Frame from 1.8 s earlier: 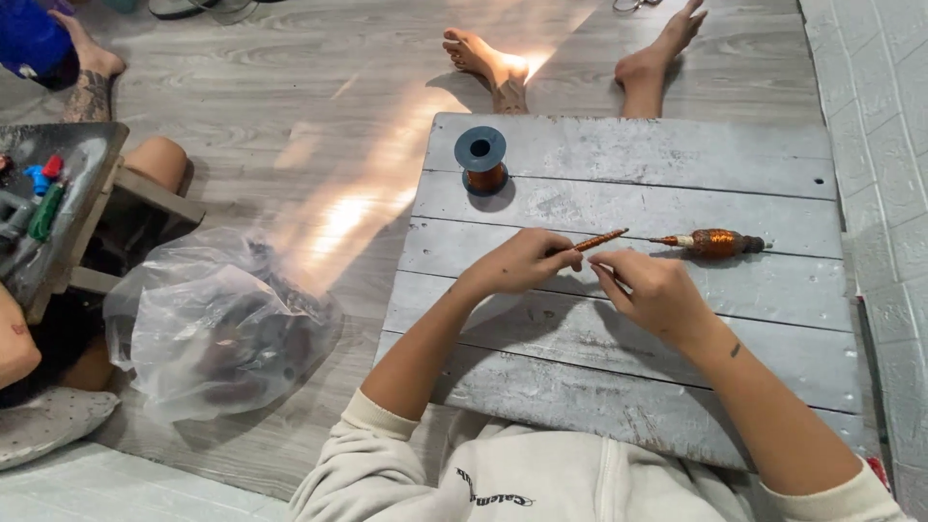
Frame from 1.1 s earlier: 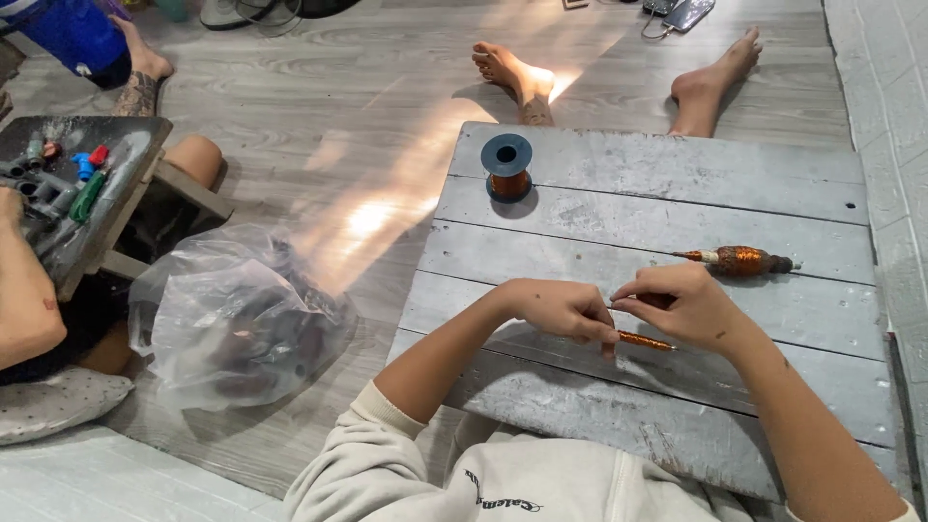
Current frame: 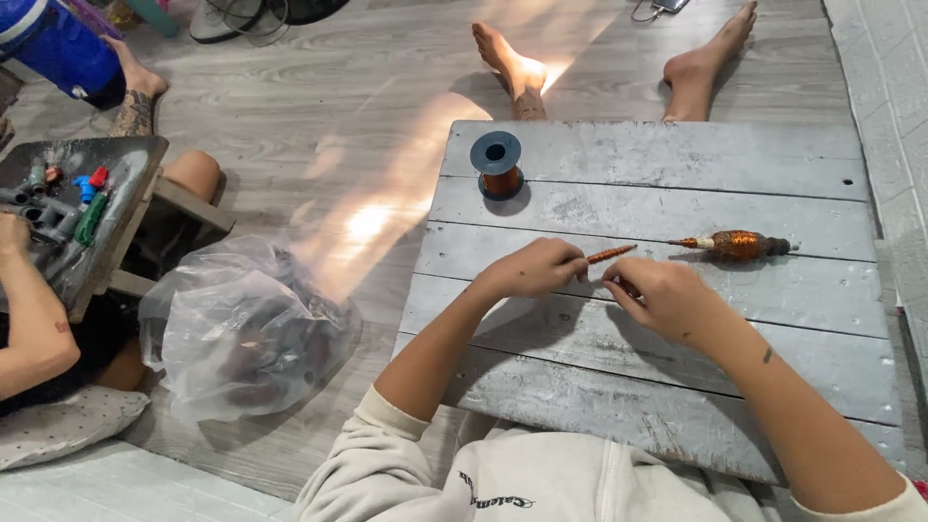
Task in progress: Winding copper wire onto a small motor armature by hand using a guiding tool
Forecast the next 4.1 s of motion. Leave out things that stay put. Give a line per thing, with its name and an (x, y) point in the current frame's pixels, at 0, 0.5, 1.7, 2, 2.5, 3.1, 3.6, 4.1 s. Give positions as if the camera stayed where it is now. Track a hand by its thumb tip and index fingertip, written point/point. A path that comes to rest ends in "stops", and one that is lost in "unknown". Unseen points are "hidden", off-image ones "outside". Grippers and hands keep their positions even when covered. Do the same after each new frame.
thin rod wound with copper wire: (600, 257) (619, 327) (599, 234) (616, 326) (616, 277) (614, 260) (597, 246) (613, 325)
left hand: (582, 258)/(581, 279) (596, 323)/(586, 348) (581, 243)/(582, 268) (597, 324)/(588, 347) (593, 281)/(587, 310) (597, 263)/(588, 295) (581, 250)/(579, 269) (587, 317)/(580, 343)
right hand: (612, 287)/(613, 282) (614, 285)/(610, 285) (617, 267)/(616, 268) (611, 285)/(614, 289) (618, 278)/(615, 275) (624, 270)/(615, 278) (619, 286)/(616, 282) (619, 273)/(608, 282)

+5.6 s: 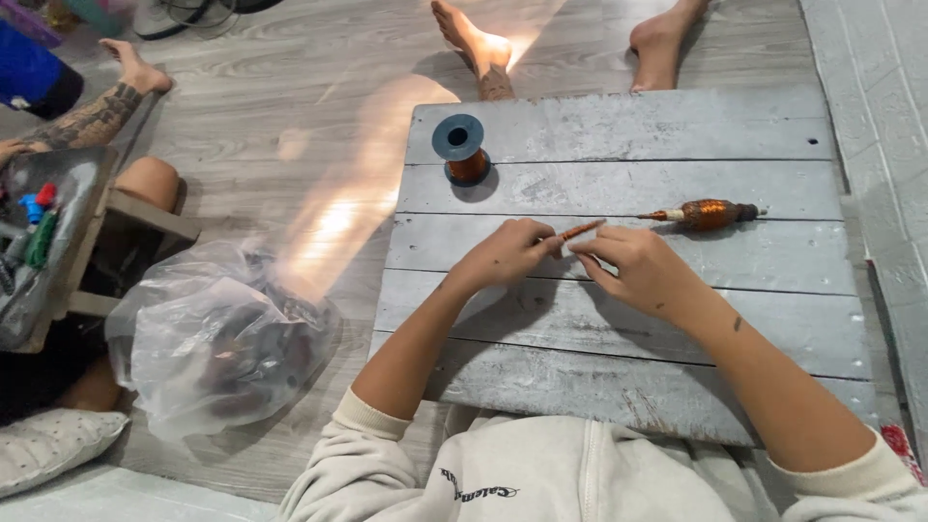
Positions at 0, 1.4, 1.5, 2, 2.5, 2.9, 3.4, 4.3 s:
thin rod wound with copper wire: (571, 232) (570, 221) (569, 221) (568, 213) (570, 205) (566, 199) (483, 149) (484, 146)
left hand: (557, 236)/(558, 256) (563, 223)/(557, 237) (562, 224)/(557, 237) (558, 218)/(555, 233) (563, 208)/(559, 227) (557, 203)/(557, 224) (476, 161)/(498, 186) (476, 158)/(497, 186)
right hand: (584, 254)/(579, 254) (580, 257)/(571, 247) (580, 258)/(570, 247) (581, 253)/(567, 238) (584, 235)/(578, 223) (587, 225)/(578, 206) (598, 218)/(630, 155) (585, 226)/(597, 168)

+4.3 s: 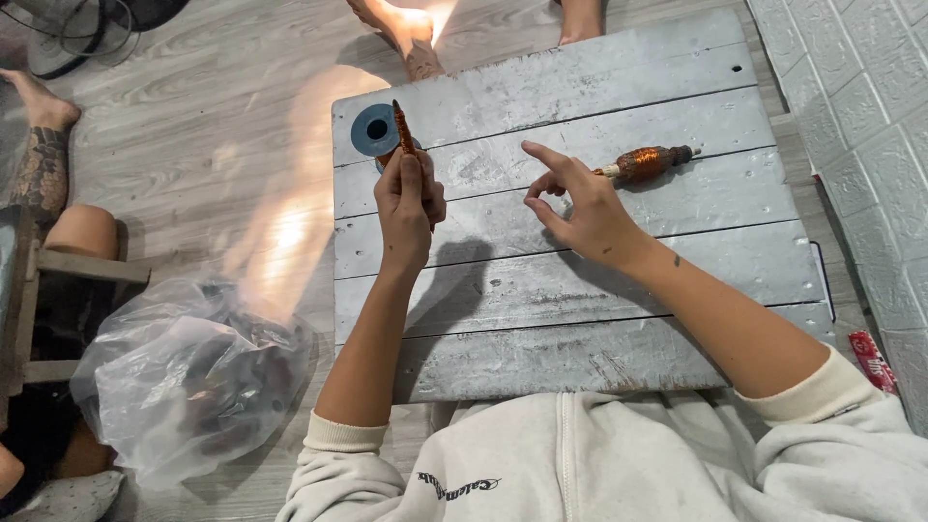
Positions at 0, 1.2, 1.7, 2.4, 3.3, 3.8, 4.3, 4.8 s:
thin rod wound with copper wire: (406, 141) (422, 141) (436, 148) (428, 146) (417, 143) (411, 143) (402, 140) (394, 136)
left hand: (401, 154)/(429, 179) (416, 156)/(441, 178) (430, 162)/(453, 186) (422, 161)/(445, 182) (411, 159)/(436, 180) (406, 158)/(432, 180) (403, 153)/(424, 169) (396, 151)/(417, 169)
right hand: (530, 201)/(526, 141) (532, 214)/(525, 149) (518, 218)/(518, 173) (560, 171)/(563, 192) (595, 158)/(562, 144) (589, 176)/(558, 143) (597, 186)/(572, 133) (599, 175)/(609, 160)

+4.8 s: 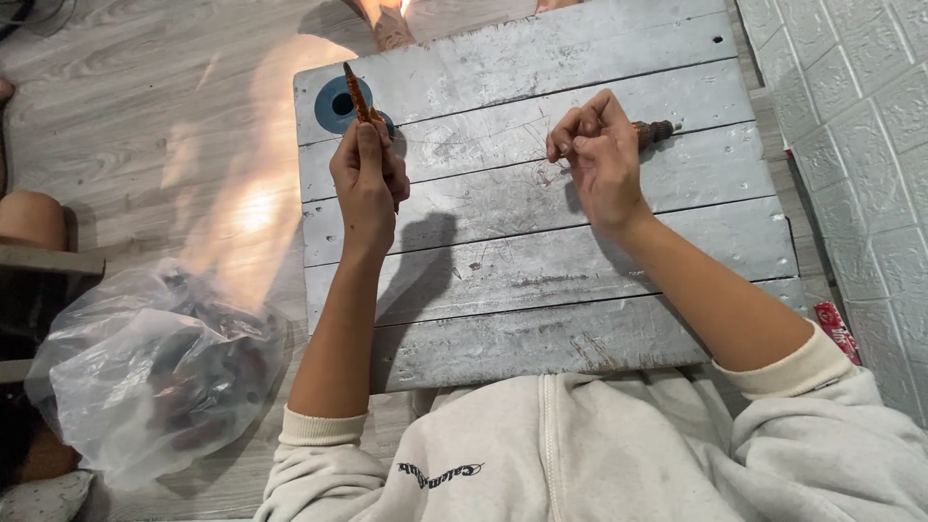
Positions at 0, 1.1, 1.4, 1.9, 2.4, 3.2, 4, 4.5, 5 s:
thin rod wound with copper wire: (361, 107) (306, 103) (307, 103) (306, 102) (304, 102) (305, 103) (307, 103) (310, 101) (474, 164)
left hand: (364, 123)/(388, 143) (307, 115)/(333, 130) (307, 113)/(337, 132) (305, 112)/(337, 131) (303, 114)/(334, 132) (304, 114)/(335, 132) (309, 113)/(337, 133) (315, 113)/(340, 134) (470, 177)/(473, 183)
right hand: (582, 147)/(592, 130) (596, 99)/(607, 147) (596, 101)/(597, 147) (578, 126)/(582, 119) (559, 116)/(563, 117) (555, 137)/(541, 128) (542, 138)/(544, 137) (536, 146)/(545, 123) (512, 200)/(512, 132)

